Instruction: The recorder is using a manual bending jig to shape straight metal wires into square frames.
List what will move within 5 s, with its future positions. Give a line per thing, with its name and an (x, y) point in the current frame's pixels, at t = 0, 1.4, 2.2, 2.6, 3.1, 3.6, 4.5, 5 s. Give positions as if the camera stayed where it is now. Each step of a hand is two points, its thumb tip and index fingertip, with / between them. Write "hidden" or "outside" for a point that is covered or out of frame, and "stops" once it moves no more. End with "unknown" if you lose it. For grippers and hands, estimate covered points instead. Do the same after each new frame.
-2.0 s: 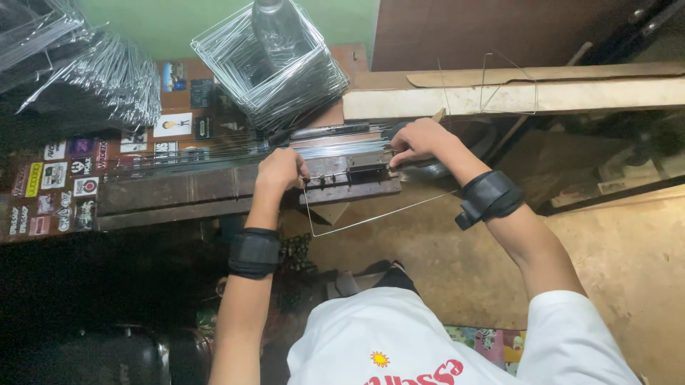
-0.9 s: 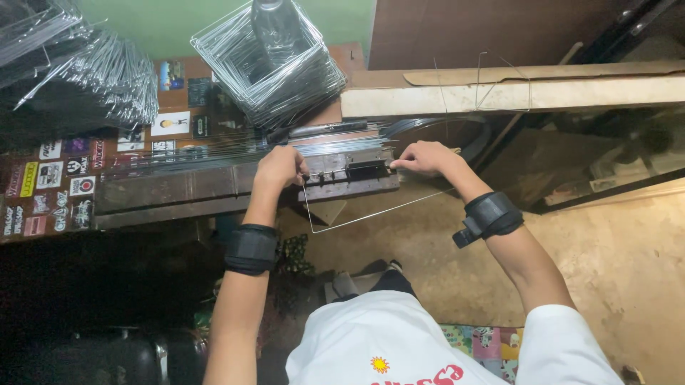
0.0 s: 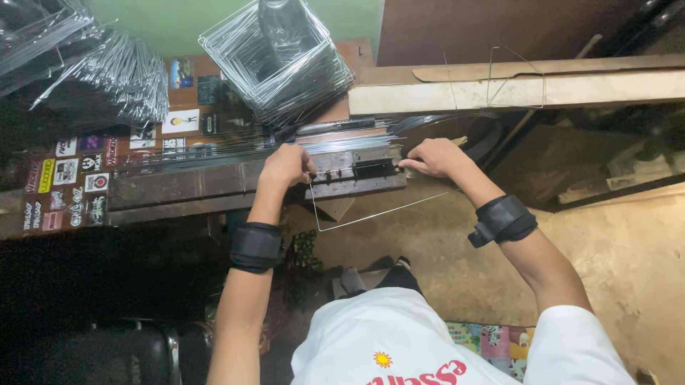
bent metal wire: (352, 204) (352, 205) (353, 204) (357, 203) (354, 198) (350, 169) (347, 175) (353, 185)
wooden-handled bending tool: (437, 154) (425, 171) (441, 162) (433, 193) (436, 186) (438, 161) (428, 155) (422, 159)
left hand: (306, 183)/(310, 172) (307, 181)/(308, 172) (306, 179)/(309, 170) (306, 183)/(309, 172) (308, 185)/(310, 170) (307, 188)/(308, 162) stops
right hand: (400, 165)/(411, 163) (399, 167)/(418, 178) (409, 170)/(422, 169) (413, 210)/(422, 199) (424, 196)/(415, 192) (426, 164)/(409, 156) (406, 155)/(400, 148) (413, 164)/(396, 156)

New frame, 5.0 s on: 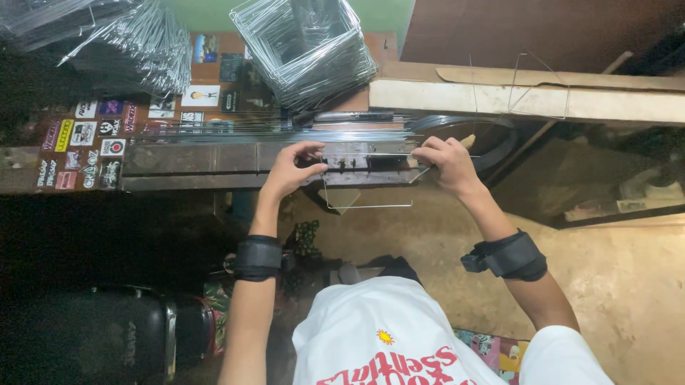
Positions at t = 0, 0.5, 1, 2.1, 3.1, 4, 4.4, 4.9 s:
wooden-handled bending tool: (441, 159) (445, 161) (451, 165) (453, 163) (461, 151) (441, 132) (436, 128) (426, 117)
left hand: (325, 168)/(323, 147) (327, 169)/(324, 154) (328, 172)/(326, 157) (322, 166)/(322, 154) (316, 163)/(322, 156) (312, 168)/(319, 158) (310, 168)/(318, 156) (310, 155)/(317, 155)
right hand: (432, 163)/(416, 153) (434, 164)/(417, 155) (444, 167)/(422, 155) (448, 170)/(425, 155) (429, 163)/(435, 145) (412, 151)/(420, 150) (410, 152)/(414, 150) (405, 151)/(422, 139)

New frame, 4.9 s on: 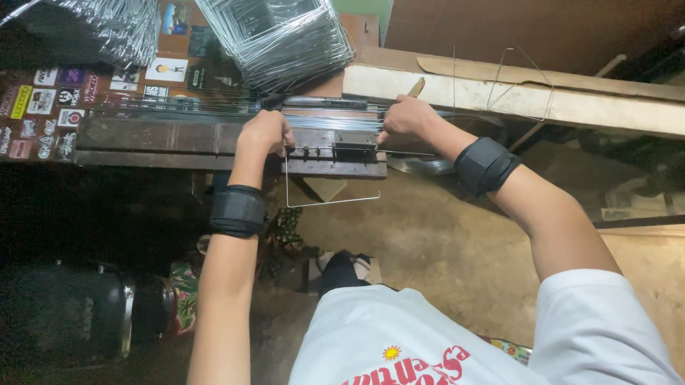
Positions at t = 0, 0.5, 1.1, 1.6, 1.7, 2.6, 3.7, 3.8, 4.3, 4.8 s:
wooden-handled bending tool: (404, 110) (399, 105) (396, 106) (395, 107) (396, 108) (409, 124) (410, 122) (412, 124) (410, 123) (416, 139)
left hand: (281, 144)/(288, 144) (286, 156)/(293, 146) (284, 156)/(289, 146) (285, 154)/(286, 140) (284, 155)/(286, 140) (284, 151)/(289, 144) (283, 155)/(288, 146) (284, 155)/(289, 146) (285, 152)/(290, 150) (283, 161)/(287, 152)
right hand: (381, 145)/(400, 133) (381, 143)/(397, 130) (383, 132)/(393, 125) (381, 142)/(395, 127) (381, 146)/(398, 128) (381, 144)/(399, 137) (381, 146)/(409, 137) (382, 147)/(411, 139) (382, 150)/(401, 140) (382, 155)/(408, 152)

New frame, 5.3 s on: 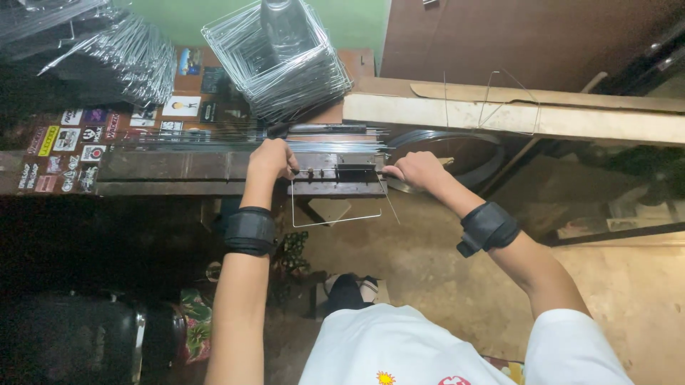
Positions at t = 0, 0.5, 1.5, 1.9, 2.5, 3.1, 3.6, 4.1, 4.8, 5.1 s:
bent metal wire: (338, 196) (337, 197) (334, 200) (335, 196) (339, 197) (337, 194) (331, 200) (342, 202) (345, 209) (344, 209)
wooden-handled bending tool: (420, 167) (418, 178) (419, 190) (417, 187) (416, 200) (394, 207) (402, 193) (387, 176) stops
left hand: (287, 177)/(293, 169) (288, 178)/(292, 168) (290, 180)/(293, 169) (289, 178)/(293, 170) (294, 178)/(296, 167) (290, 175)/(292, 164) (294, 169)/(294, 156) (306, 176)/(296, 152) (312, 177)/(320, 161) (311, 175)/(318, 166)
right hand: (385, 171)/(404, 176) (385, 173)/(406, 181) (387, 176)/(404, 190) (387, 174)/(397, 183) (397, 201)/(400, 197) (377, 219)/(377, 216) (382, 194)/(380, 191) (369, 170)/(368, 164) (374, 163)/(378, 160) (378, 169)/(382, 161)

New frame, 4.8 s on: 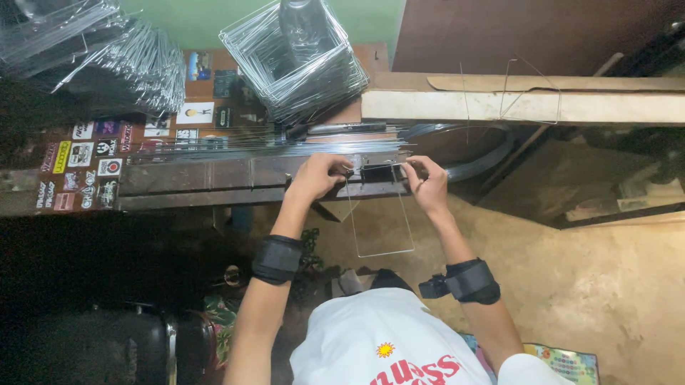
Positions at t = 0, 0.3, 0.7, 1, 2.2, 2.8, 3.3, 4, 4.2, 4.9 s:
wooden-handled bending tool: (420, 173) (419, 173) (414, 180) (435, 170) (426, 132) (415, 128) (410, 125) (408, 124) (414, 125) (423, 128)
right hand: (404, 163)/(407, 160) (407, 169)/(410, 160) (403, 176)/(404, 170) (424, 163)/(425, 165) (409, 169)/(418, 154) (407, 167)/(405, 148) (406, 165)/(400, 145) (407, 163)/(399, 142) (408, 165)/(404, 144) (410, 163)/(416, 142)

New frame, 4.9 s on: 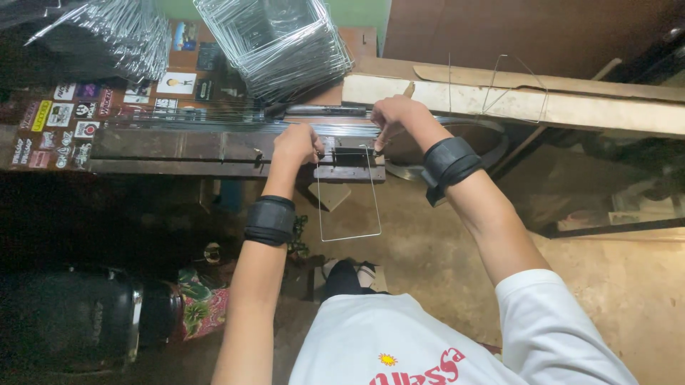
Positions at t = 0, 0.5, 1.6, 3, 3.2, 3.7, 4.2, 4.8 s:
wooden-handled bending tool: (397, 115) (401, 122) (413, 148) (419, 145) (420, 149) (416, 159) (416, 166) (415, 174)
right hand: (381, 151)/(390, 130) (381, 153)/(397, 134) (381, 153)/(405, 151) (380, 153)/(402, 146) (379, 155)/(399, 146) (379, 157)/(403, 155) (379, 158)/(404, 164) (380, 159)/(406, 172)

